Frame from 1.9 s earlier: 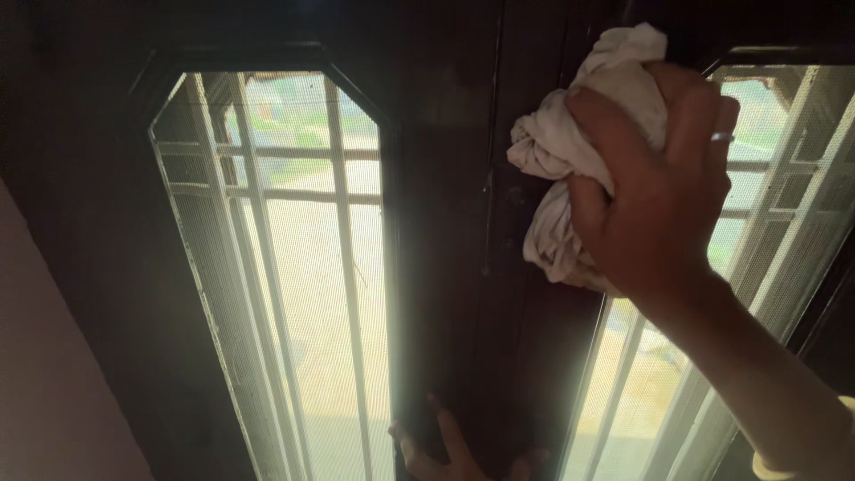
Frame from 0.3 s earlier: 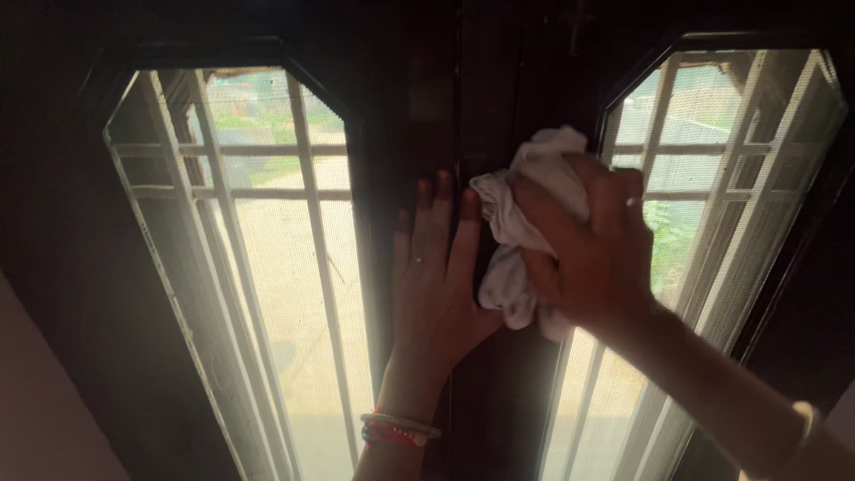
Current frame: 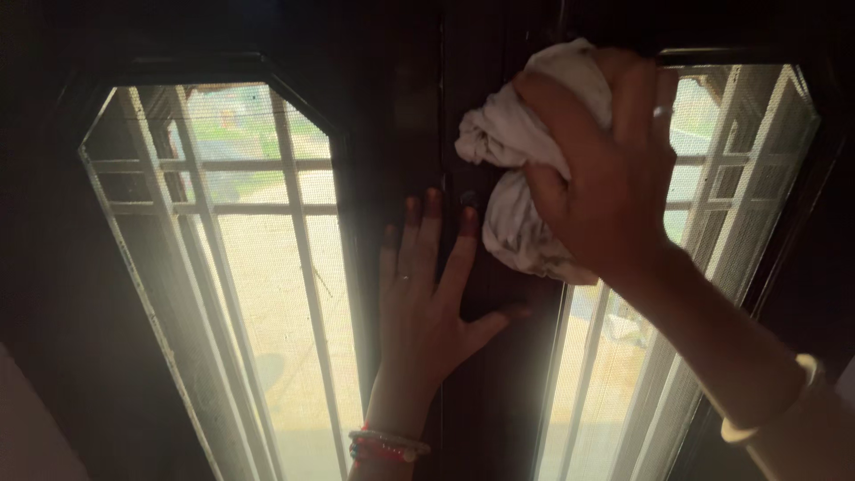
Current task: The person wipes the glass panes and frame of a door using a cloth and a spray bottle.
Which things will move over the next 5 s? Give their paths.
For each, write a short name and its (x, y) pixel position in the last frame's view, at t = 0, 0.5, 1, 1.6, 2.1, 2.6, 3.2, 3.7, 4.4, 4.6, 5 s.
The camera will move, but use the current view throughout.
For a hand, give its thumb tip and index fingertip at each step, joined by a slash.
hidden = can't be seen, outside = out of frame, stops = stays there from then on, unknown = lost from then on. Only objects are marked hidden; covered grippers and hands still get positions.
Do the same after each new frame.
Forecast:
white cloth: (537, 158) (522, 308) (543, 185) (558, 293) (567, 212) (537, 327) (497, 340) (428, 450) outside outside outside
left hand: (526, 311)/(465, 208) (515, 305)/(473, 216) (512, 324)/(465, 221) (494, 286)/(466, 225) (491, 282)/(470, 240) (483, 288)/(472, 234) (454, 345)/(459, 286) (391, 458)/(388, 407) outside outside outside
right hand: (538, 148)/(526, 87) (518, 316)/(510, 274) (549, 194)/(542, 126) (544, 302)/(534, 259) (559, 227)/(565, 158) (522, 339)/(522, 286) (473, 359)/(468, 322) (416, 472)/(401, 431) outside outside outside

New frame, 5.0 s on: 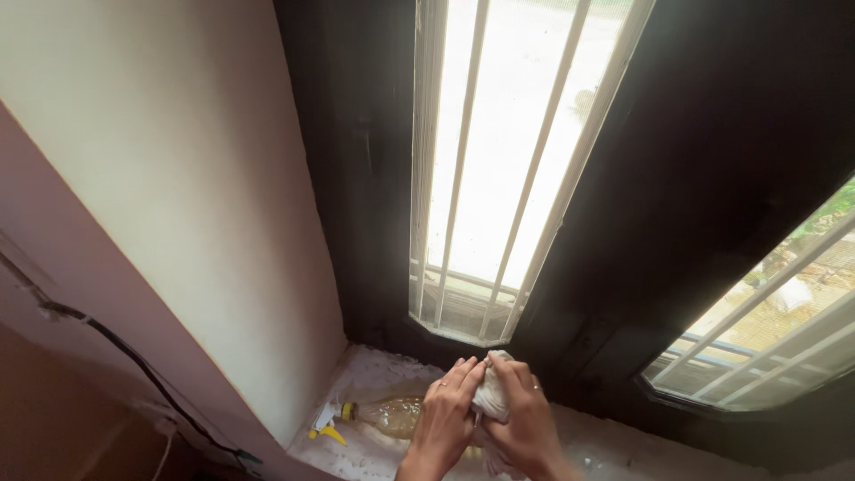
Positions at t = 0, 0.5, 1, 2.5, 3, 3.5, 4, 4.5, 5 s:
white cloth: (493, 394) (474, 401) (483, 420) (556, 393) (529, 374) (523, 380) (499, 390) (450, 396) (370, 396)
spray bottle with yellow and white nozzle: (391, 416) (398, 408) (410, 412) (503, 392) (493, 376) (483, 370) (446, 379) (391, 373) (338, 374)
left hand: (469, 398)/(480, 360) (440, 423)/(438, 377) (435, 426)/(452, 404) (515, 387)/(521, 366) (500, 345)/(503, 325) (500, 343)/(490, 338) (455, 341)/(448, 337) (396, 336)/(386, 339) (334, 337)/(326, 335)
right hand: (486, 414)/(491, 354) (473, 428)/(474, 382) (474, 442)/(482, 399) (535, 365)/(528, 338) (518, 350)/(513, 327) (514, 357)/(506, 314) (490, 375)/(479, 327) (446, 379)/(438, 328) (359, 388)/(345, 322)

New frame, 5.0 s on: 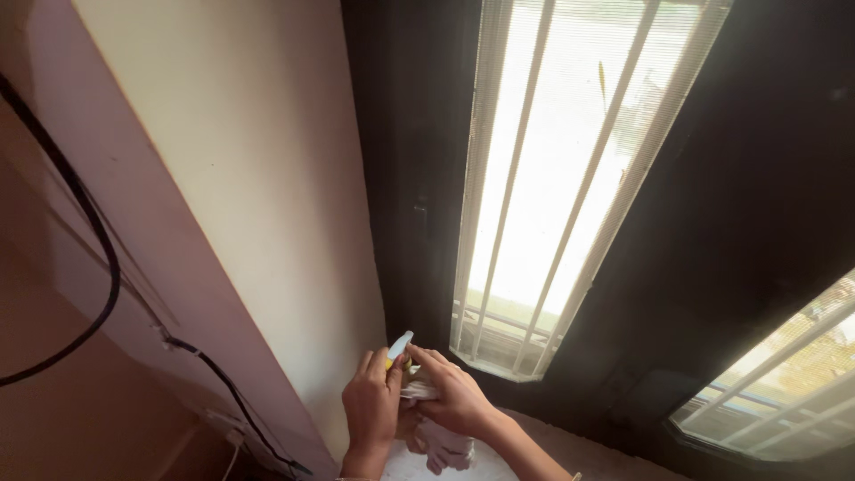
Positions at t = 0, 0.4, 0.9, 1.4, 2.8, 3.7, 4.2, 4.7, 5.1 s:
white cloth: (433, 417) (414, 420) (417, 424) (421, 423) (594, 169) (645, 136) (737, 92) (706, 201) (713, 218)
spray bottle with yellow and white nozzle: (401, 393) (377, 394) (379, 401) (383, 401) (381, 389) hidden hidden hidden hidden
left hand: (401, 358)/(393, 355) (373, 355)/(361, 355) (376, 359)/(363, 351) (382, 362)/(367, 354) (537, 243)/(531, 182) (597, 226)/(605, 169) (659, 222)/(668, 154) (734, 219)/(698, 172) (749, 213)/(709, 164)
right hand: (422, 408)/(410, 344) (407, 414)/(390, 350) (403, 418)/(384, 351) (409, 419)/(399, 350) (566, 182)/(613, 127) (621, 160)/(633, 116) (745, 127)/(765, 60) (701, 236)/(727, 194) (683, 247)/(692, 219)

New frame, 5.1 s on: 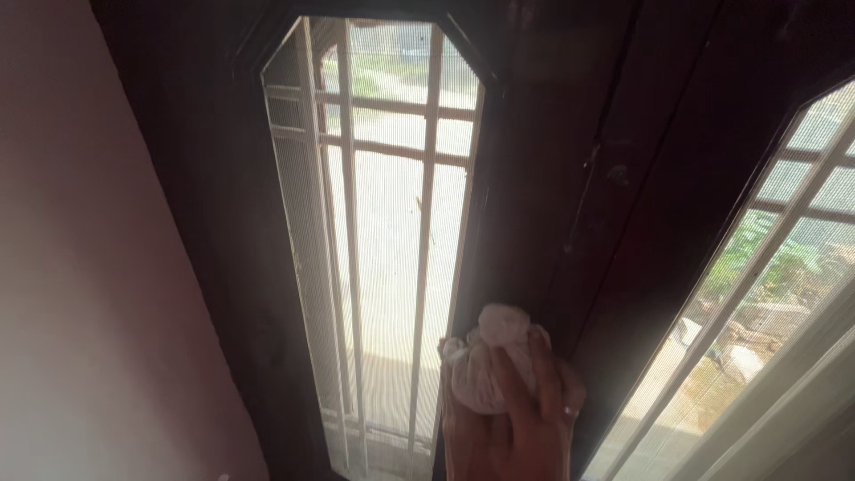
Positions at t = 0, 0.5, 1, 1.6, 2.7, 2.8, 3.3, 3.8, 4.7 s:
white cloth: (492, 361) (495, 332) (457, 443) (478, 313) (536, 305) (579, 295) (586, 372) (667, 201) (737, 146)
left hand: (516, 353)/(473, 312) (513, 364)/(467, 302) (472, 378)/(434, 325) (504, 346)/(459, 289) (549, 328)/(507, 273) (576, 321)/(549, 263) (568, 395)/(557, 349) (633, 253)/(629, 185) (672, 223)/(685, 154)
right hand: (477, 392)/(470, 367) (495, 369)/(502, 309) (449, 431)/(470, 389) (473, 349)/(495, 293) (533, 341)/(560, 283) (565, 329)/(604, 273) (576, 375)/(601, 334) (654, 253)/(690, 177) (700, 205)/(763, 118)

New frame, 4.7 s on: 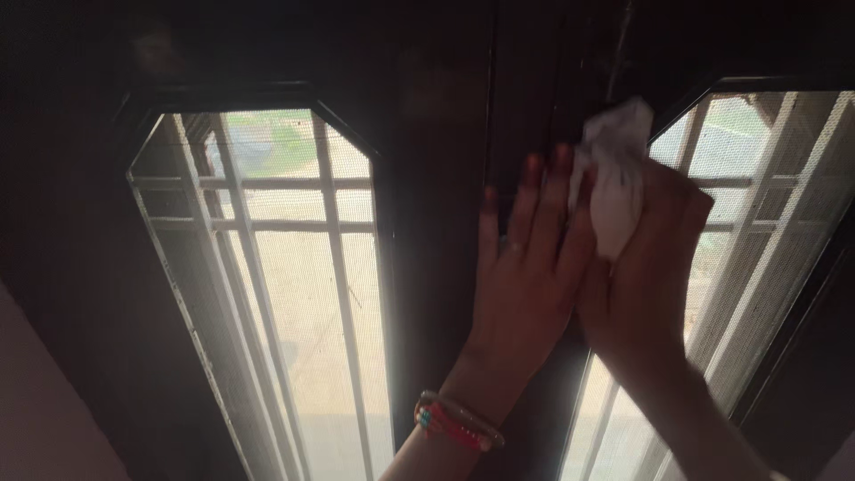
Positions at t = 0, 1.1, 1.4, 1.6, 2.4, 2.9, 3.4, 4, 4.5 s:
white cloth: (615, 180) (581, 258) (546, 59) (465, 32) (424, 21) (420, 300) (407, 232) (471, 426) (526, 422)
left hand: (582, 248)/(578, 190) (560, 293)/(561, 243) (497, 145)/(494, 92) (446, 97)/(436, 33) (402, 86)/(396, 4) (419, 304)/(400, 254) (388, 270)/(358, 228) (469, 401)/(464, 364) (513, 416)/(498, 383)
right hand: (598, 232)/(628, 157) (577, 279)/(597, 216) (537, 139)/(556, 38) (467, 92)/outside (433, 83)/outside (419, 351)/(419, 277) (419, 297)/(403, 220) (456, 442)/(459, 394) (511, 426)/(528, 378)

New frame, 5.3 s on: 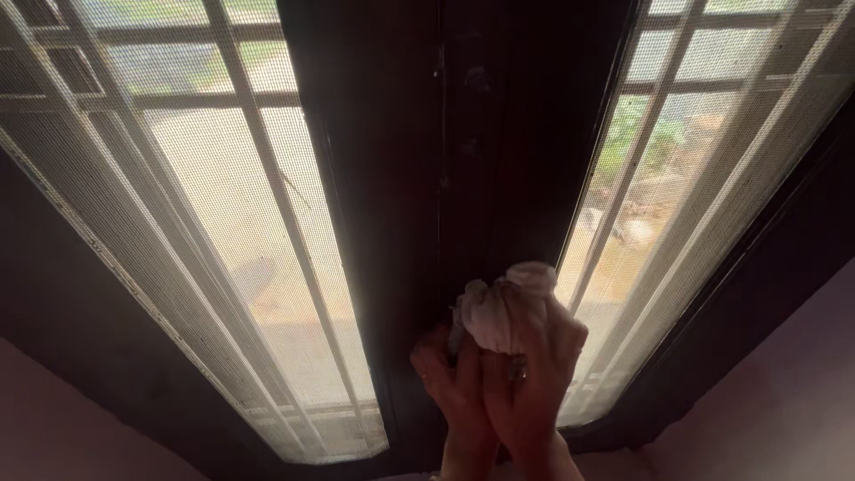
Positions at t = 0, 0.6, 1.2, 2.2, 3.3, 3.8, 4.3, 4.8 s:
white cloth: (505, 313) (525, 184) (544, 233) (522, 300) (532, 291) (524, 270) (519, 313) (564, 261)
left hand: (500, 341)/(473, 318) (493, 250)/(499, 215) (518, 276)/(503, 243) (497, 335)/(494, 299) (501, 337)/(503, 293) (475, 319)/(482, 283) (471, 349)/(465, 303) (474, 341)/(471, 309)
right hand: (492, 325)/(511, 293) (529, 223)/(529, 170) (544, 270)/(569, 221) (521, 318)/(536, 281) (492, 347)/(531, 268) (482, 314)/(508, 261) (484, 342)/(510, 299) (522, 304)/(554, 248)

